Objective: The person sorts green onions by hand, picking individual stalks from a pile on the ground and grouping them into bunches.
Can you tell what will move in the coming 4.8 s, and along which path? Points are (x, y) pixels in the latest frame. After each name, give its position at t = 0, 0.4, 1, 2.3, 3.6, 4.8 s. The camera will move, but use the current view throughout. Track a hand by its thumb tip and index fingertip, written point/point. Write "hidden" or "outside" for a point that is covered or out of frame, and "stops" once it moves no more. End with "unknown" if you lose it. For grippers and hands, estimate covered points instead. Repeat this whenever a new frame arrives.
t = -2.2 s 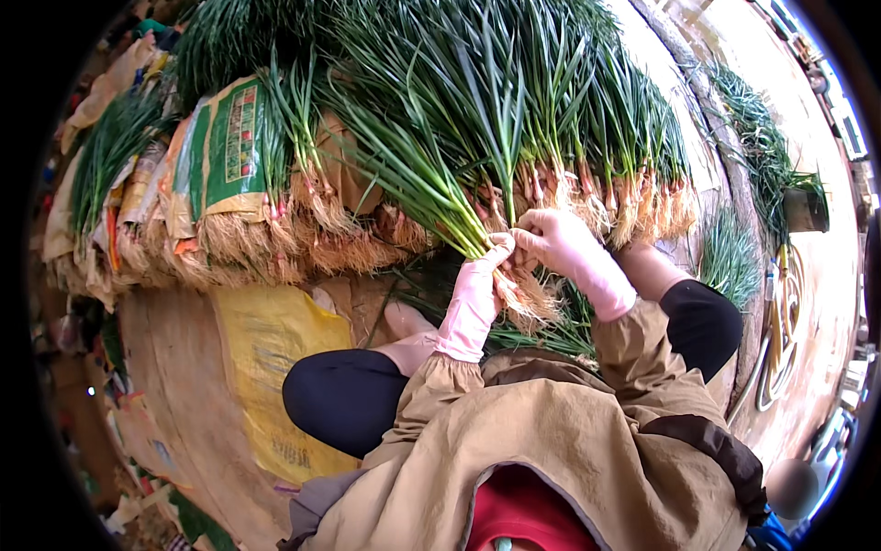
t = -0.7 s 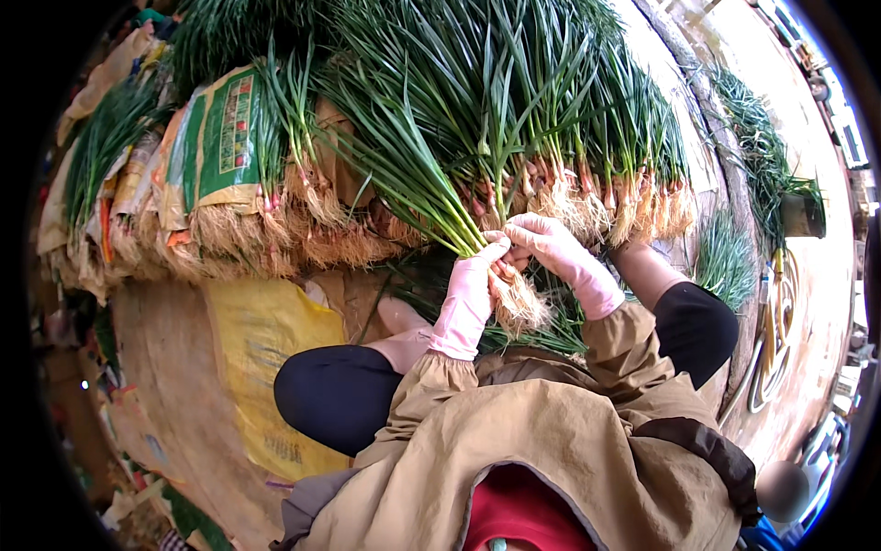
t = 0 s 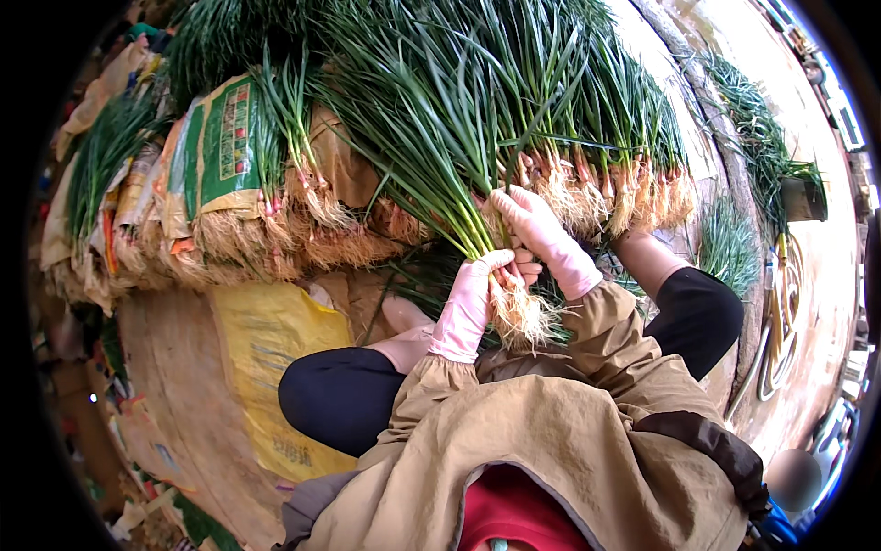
bunch of green onions: (469, 234) (429, 225) (447, 230) (473, 229) (440, 222) (435, 221)
left hand: (504, 251)/(517, 250) (466, 240)/(472, 227) (487, 238)/(489, 236) (514, 242)/(513, 243) (475, 230)/(484, 218) (473, 236)/(479, 224)
right hand: (492, 193)/(487, 208) (530, 292)/(538, 286) (474, 211)/(479, 221) (505, 217)/(505, 214) (518, 243)/(524, 240) (550, 111)/(550, 114)

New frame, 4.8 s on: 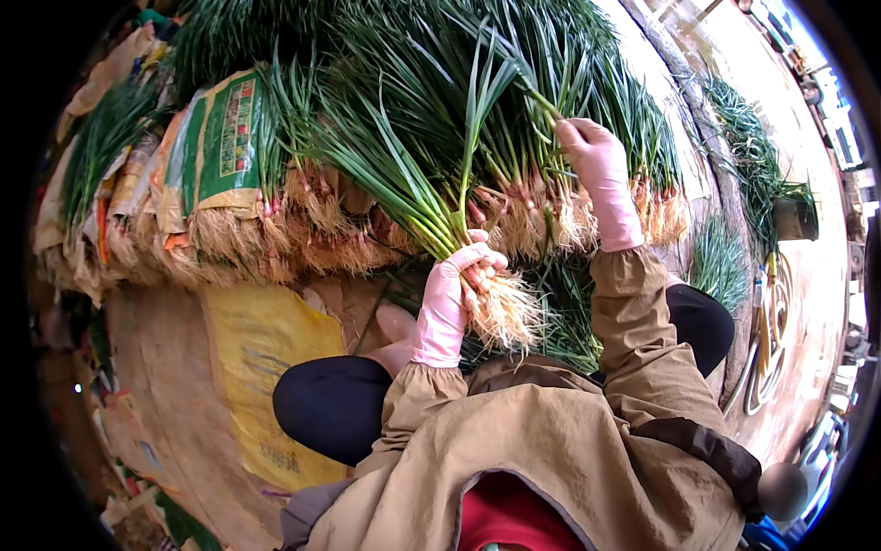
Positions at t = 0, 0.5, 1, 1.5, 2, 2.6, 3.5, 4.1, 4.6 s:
bunch of green onions: (440, 231) (458, 239) (459, 244) (456, 250) (467, 244) (465, 239) (463, 242) (460, 252) (455, 232)
green onion stalk: (548, 110) (494, 205) (497, 202) hidden hidden hidden hidden hidden hidden
green onion stalk: hidden hidden hidden hidden hidden (505, 184) (290, 173) stops
left hand: (478, 249)/(483, 237) (495, 253)/(507, 246) (498, 259)/(503, 251) (500, 264)/(500, 258) (502, 266)/(504, 262) (493, 261)/(499, 258) (494, 256)/(500, 250) (498, 265)/(504, 266) (468, 254)/(485, 233)
right hand: (559, 129)/(558, 132) (493, 195)/(476, 202) (507, 175)/(503, 180) (507, 184)/(517, 188) (507, 218)/(506, 220) (485, 242)/(475, 216) (496, 228)/(506, 223) (490, 203)/(490, 208) (517, 283)/(525, 279)

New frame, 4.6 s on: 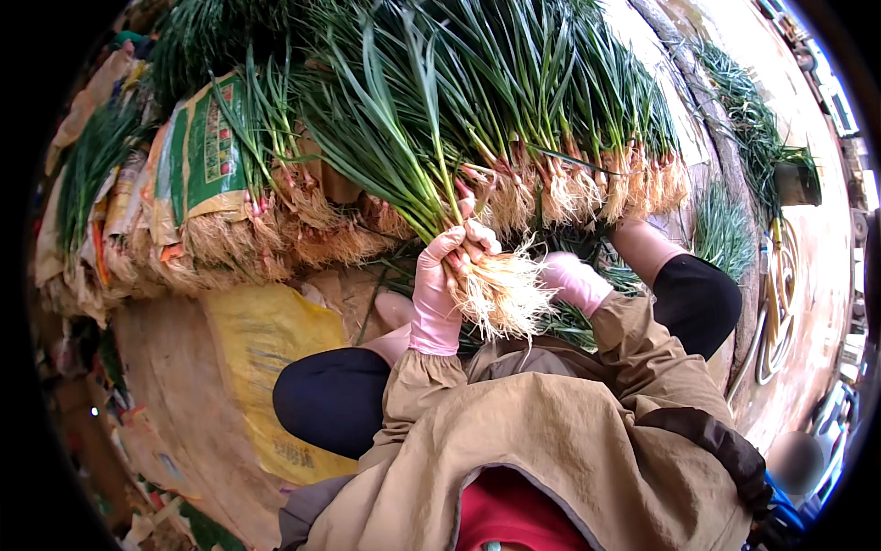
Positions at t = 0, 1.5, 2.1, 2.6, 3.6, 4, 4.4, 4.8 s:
bunch of green onions: (432, 216) (447, 226) (437, 228) (456, 226) (423, 225) (444, 222) (452, 224) (449, 230)
left hand: (447, 238)/(463, 214) (481, 239)/(486, 230) (473, 241)/(484, 232) (490, 237)/(489, 233) (446, 247)/(459, 226) (481, 239)/(487, 228) (487, 241)/(488, 233) (479, 248)/(489, 241)
right hand: (509, 262)/(516, 257) (478, 182)/(458, 183) (530, 283)/(532, 275) (494, 212)/(495, 212) (511, 207)/(523, 212) (523, 152)/(535, 157) (498, 193)/(498, 196) (478, 210)/(486, 214)

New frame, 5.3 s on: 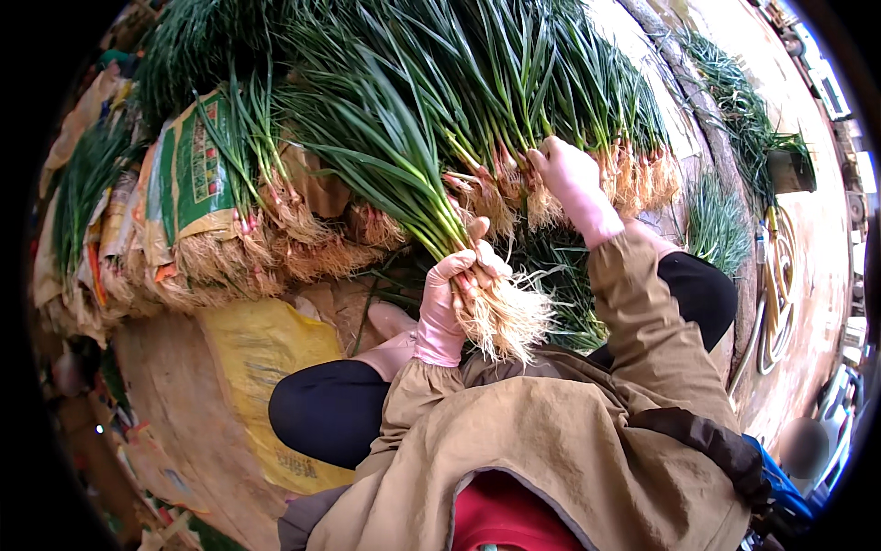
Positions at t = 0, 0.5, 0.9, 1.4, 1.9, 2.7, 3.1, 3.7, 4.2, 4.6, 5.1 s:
bunch of green onions: (440, 230) (456, 235) (452, 236) (443, 230) (448, 232) (459, 222) (449, 230) (461, 227) (453, 233) (461, 232) (460, 240)
left hand: (470, 255)/(487, 233) (491, 246)/(493, 234) (487, 251)/(492, 253) (467, 250)/(488, 219) (482, 246)/(488, 235) (488, 250)/(509, 225) (482, 246)/(489, 241) (478, 255)/(507, 232) (486, 247)/(502, 239) (493, 258)/(503, 246) (494, 258)/(504, 261)
right hand: (532, 153)/(545, 156) (497, 216)/(481, 224) (467, 207)/(476, 208) (509, 252)/(511, 257) (487, 211)/(502, 211) (521, 134)/(527, 151) (489, 220)/(488, 232) (521, 149)/(530, 146) (489, 214)/(480, 231) (523, 163)/(509, 191) (478, 188)/(467, 197)

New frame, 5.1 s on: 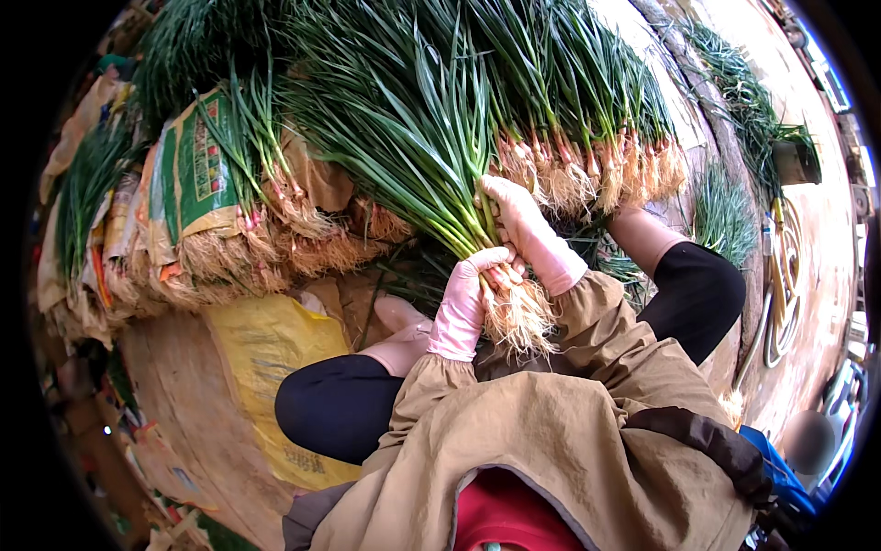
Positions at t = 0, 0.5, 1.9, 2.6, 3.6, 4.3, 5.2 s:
left hand: (501, 249)/(511, 252) (496, 238)/(499, 228) (513, 256)/(517, 243) (497, 265)/(506, 251) (500, 252)/(507, 237) (506, 251)/(511, 239) (485, 259)/(493, 235)
right hand: (484, 178)/(473, 187) (482, 176)/(475, 190) (539, 152)/(530, 166) (514, 148)/(505, 166) (546, 132)/(557, 129) (535, 195)/(534, 200) (490, 231)/(490, 225)

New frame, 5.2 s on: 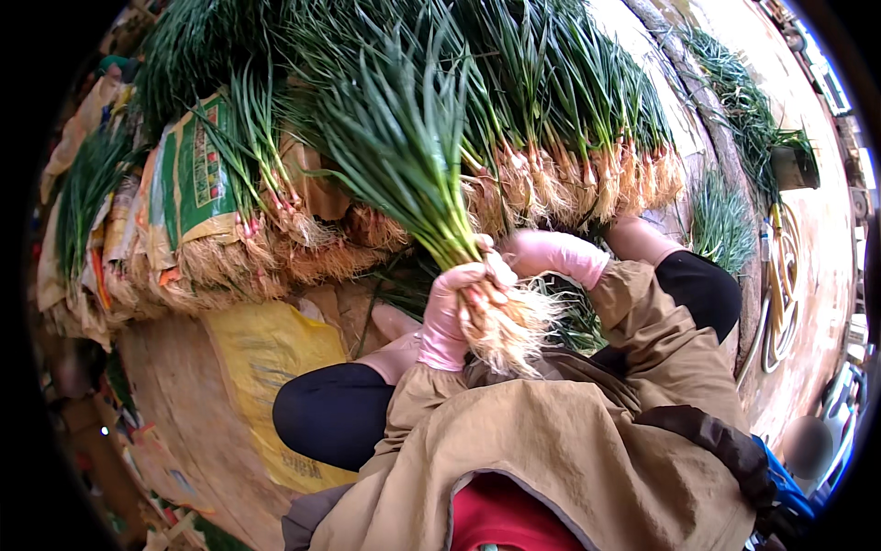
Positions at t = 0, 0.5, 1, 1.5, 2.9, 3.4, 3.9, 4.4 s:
green onion stalk: hidden hidden (514, 144) (491, 210) hidden hidden hidden hidden
green onion stalk: hidden hidden hidden hidden (502, 188) (494, 207) (489, 209) hidden
left hand: (478, 270)/(487, 247) (470, 261)/(473, 243) (488, 250)/(492, 235) (493, 261)/(495, 245) (504, 260)/(503, 251) (484, 259)/(498, 244) (472, 269)/(485, 256) (458, 262)/(472, 230)
right hand: (485, 241)/(485, 235) (540, 267)/(544, 259) (518, 156)/(516, 154) (519, 273)/(521, 271) (494, 203)/(504, 201) (490, 177)/(475, 187) (511, 184)/(501, 196) (505, 144)/(519, 140)

